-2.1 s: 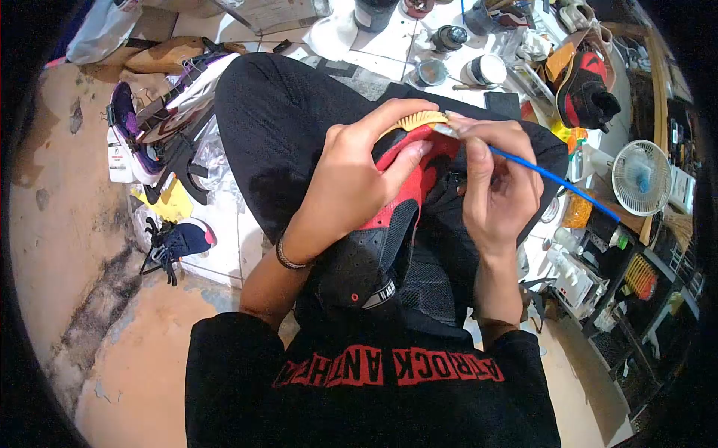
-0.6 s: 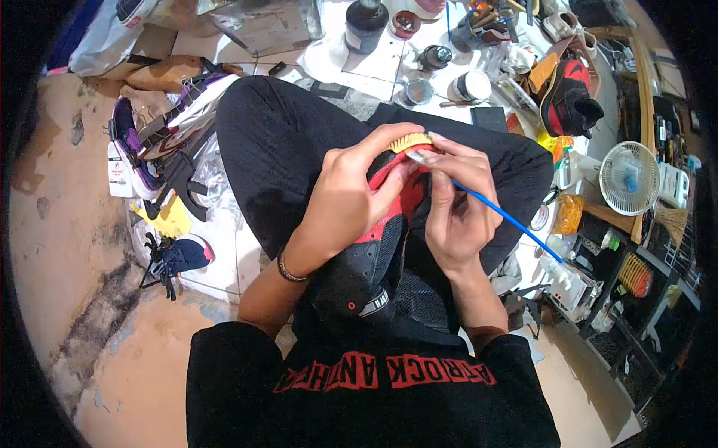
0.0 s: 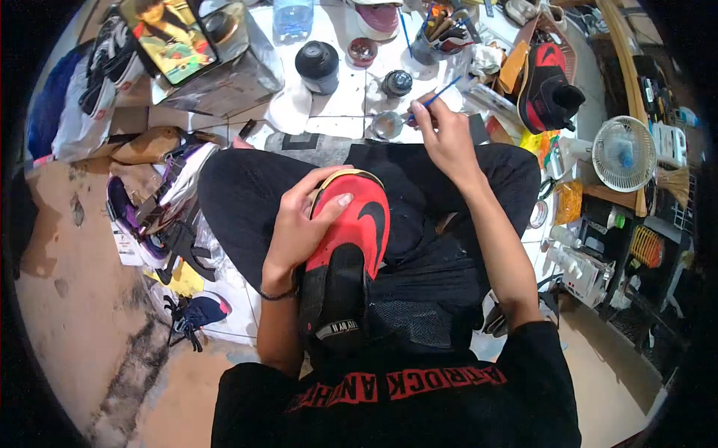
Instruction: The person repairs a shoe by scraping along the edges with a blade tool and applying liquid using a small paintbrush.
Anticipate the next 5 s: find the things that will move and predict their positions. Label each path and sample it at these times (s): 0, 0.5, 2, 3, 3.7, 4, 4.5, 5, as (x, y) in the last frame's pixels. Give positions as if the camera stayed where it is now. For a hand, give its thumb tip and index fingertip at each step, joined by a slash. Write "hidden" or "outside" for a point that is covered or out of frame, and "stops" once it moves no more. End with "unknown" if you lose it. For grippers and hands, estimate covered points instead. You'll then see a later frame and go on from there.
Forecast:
red and black sneaker: (344, 255) (349, 225) (335, 272) (334, 283) (341, 281) stops
small blue paintbrush: (433, 99) (412, 111) (439, 112) (413, 218) (427, 250) (436, 245) (434, 250) (444, 249)
left hand: (346, 198)/(348, 172) (354, 190)/(352, 162) (345, 196)/(334, 186) (349, 214)/(327, 200) (350, 214)/(335, 197) (359, 215)/(340, 197) (362, 218)/(344, 198) (365, 218)/(347, 198)
right hand: (415, 110)/(418, 109) (397, 114)/(405, 112) (440, 101)/(436, 107) (381, 219)/(389, 205) (361, 224)/(373, 217) (380, 217)/(388, 211) (389, 235)/(399, 226) (390, 221)/(397, 215)

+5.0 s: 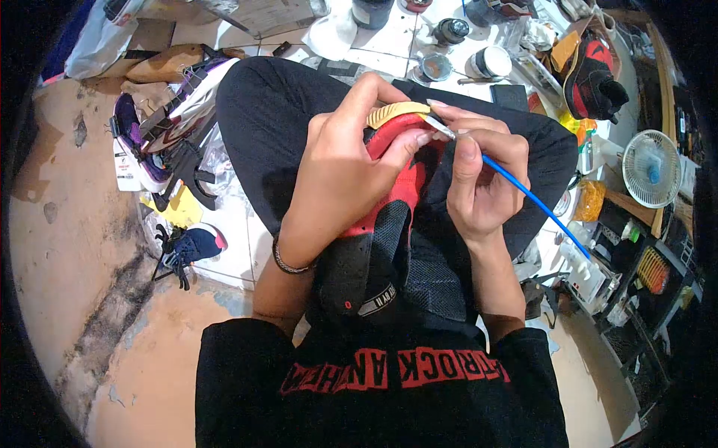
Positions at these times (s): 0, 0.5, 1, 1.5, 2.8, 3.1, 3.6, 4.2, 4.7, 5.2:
red and black sneaker: (379, 211) (379, 210) (379, 212) (379, 210) (379, 213) (375, 211) (371, 214) (371, 212) (326, 187) (333, 197)
small blue paintbrush: (512, 179) (518, 178) (519, 175) (522, 183) (524, 158) (519, 188) (498, 195) (516, 181) (580, 200) (575, 264)
left hand: (418, 134)/(402, 107) (423, 135)/(400, 107) (420, 135)/(401, 108) (422, 137)/(400, 109) (413, 141)/(396, 112) (417, 136)/(392, 112) (411, 141)/(390, 113) (416, 138)/(392, 111) (316, 91)/(307, 108) (474, 298)/(484, 247)
right hand: (454, 136)/(463, 131) (480, 146)/(483, 142) (465, 138)/(472, 133) (467, 142)/(473, 141) (439, 127)/(448, 124) (454, 140)/(466, 138) (400, 158)/(421, 145) (452, 141)/(462, 137) (581, 192)/(563, 192) (563, 267)/(547, 249)

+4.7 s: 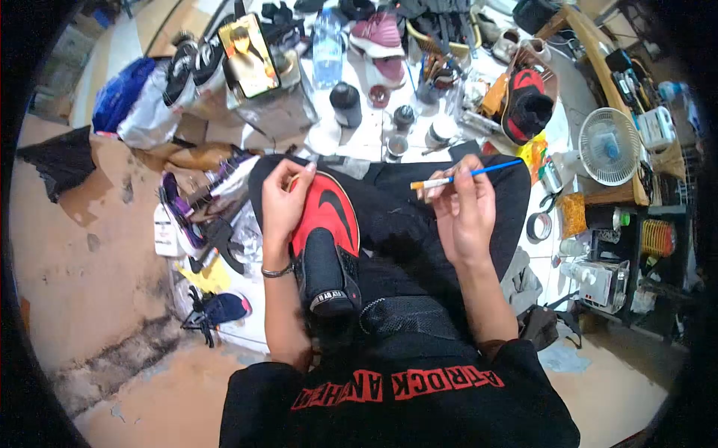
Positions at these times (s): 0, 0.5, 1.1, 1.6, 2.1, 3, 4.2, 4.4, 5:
red and black sneaker: (329, 242) (335, 251) (335, 251) (335, 251) (335, 251) (335, 251) (346, 241) (344, 252) (346, 251)
small blue paintbrush: (467, 174) (460, 201) (459, 209) (460, 191) (457, 125) (406, 138) (431, 129) (445, 130) (401, 175)
left hand: (313, 168)/(309, 180) (383, 223)/(384, 200) (387, 222)/(377, 217) (397, 217)/(393, 218) (287, 140)/(292, 162) (272, 128)/(283, 148) (356, 174)/(352, 165) (356, 184)/(351, 175) (354, 190)/(351, 176)
right hand: (462, 168)/(453, 175) (444, 201)/(435, 200) (431, 205)/(424, 208) (456, 185)/(437, 194) (442, 125)/(437, 129) (398, 144)/(404, 140) (423, 126)/(425, 133) (445, 122)/(437, 127) (376, 175)/(378, 169)

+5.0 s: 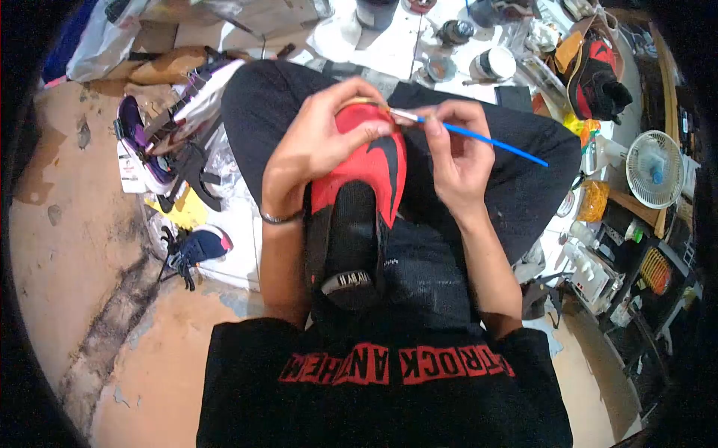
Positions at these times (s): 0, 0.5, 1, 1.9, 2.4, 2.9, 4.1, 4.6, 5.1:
small blue paintbrush: (467, 133) (464, 132) (461, 135) (460, 136) (464, 136) (469, 149) (455, 137) (446, 128) (464, 135)
right hand: (428, 122)/(432, 112) (425, 120)/(426, 111) (412, 122)/(415, 111) (398, 117)/(402, 109) (406, 119)/(410, 110) (411, 121)/(422, 122) (385, 115)/(398, 111) (376, 112)/(387, 105) (399, 116)/(409, 113)

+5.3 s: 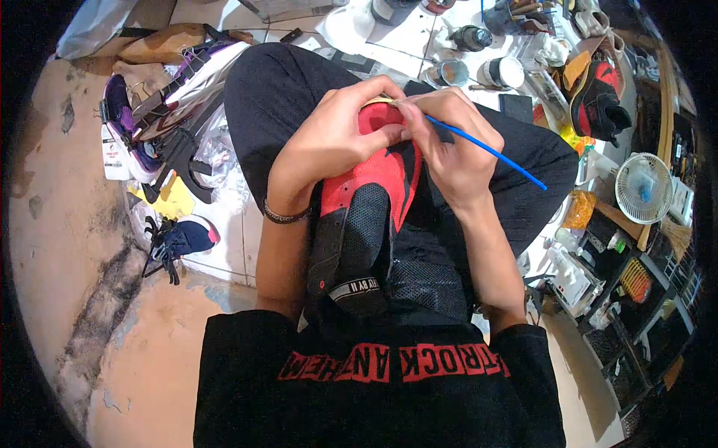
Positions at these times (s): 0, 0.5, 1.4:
red and black sneaker: (367, 202) (365, 202) (372, 235)
small blue paintbrush: (471, 139) (491, 157) (520, 168)
left hand: (401, 132)/(401, 109) (403, 135)/(400, 110) (427, 169)/(420, 133)
right hand: (398, 117)/(413, 111) (428, 126)/(439, 127) (487, 126)/(472, 117)

